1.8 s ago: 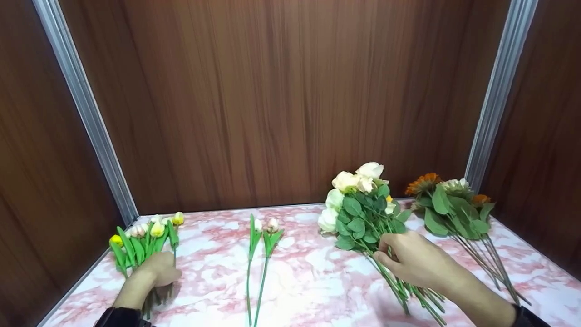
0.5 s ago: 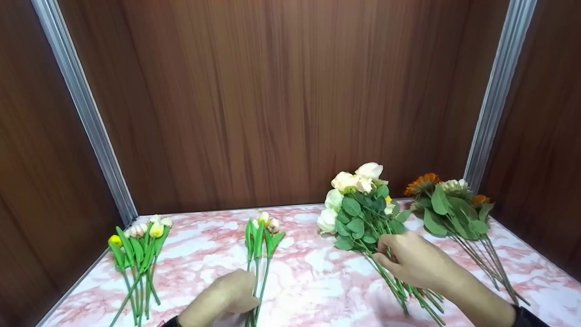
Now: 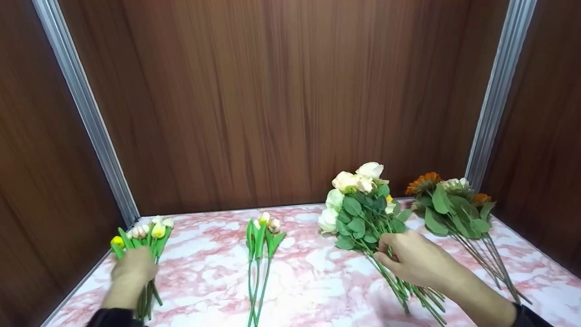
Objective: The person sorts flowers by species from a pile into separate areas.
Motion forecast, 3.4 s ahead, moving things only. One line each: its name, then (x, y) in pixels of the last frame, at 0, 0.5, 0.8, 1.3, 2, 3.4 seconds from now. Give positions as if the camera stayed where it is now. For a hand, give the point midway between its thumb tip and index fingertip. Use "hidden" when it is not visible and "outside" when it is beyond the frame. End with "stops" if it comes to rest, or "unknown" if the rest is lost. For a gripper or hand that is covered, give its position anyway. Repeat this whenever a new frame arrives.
blush white tulip: hidden hidden hidden (168, 247) (171, 240) (205, 252)
light yellow tulip: (149, 256) (149, 256) (152, 259) (171, 237) (171, 243) (171, 250)

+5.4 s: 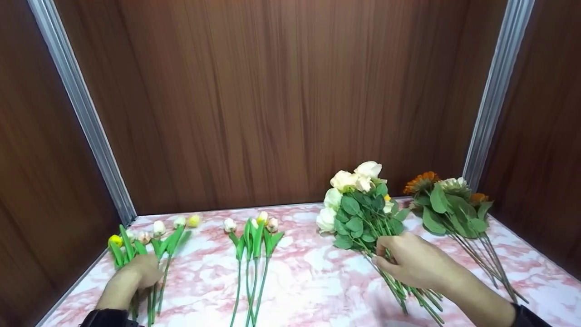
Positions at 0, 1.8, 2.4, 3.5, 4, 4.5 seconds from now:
white tulip: (169, 255) (171, 258) (175, 242) (262, 255) stops
left hand: (164, 269) (177, 277) (188, 251) (254, 294) (182, 264) (179, 273)

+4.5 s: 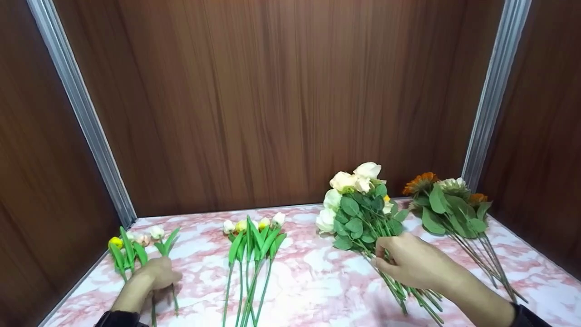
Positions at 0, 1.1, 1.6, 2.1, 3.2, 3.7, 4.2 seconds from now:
white tulip: (167, 262) (246, 255) stops
pink tulip: (144, 268) (144, 268) (144, 268) (153, 268) (256, 259) stops
left hand: (180, 274) (242, 283) unknown

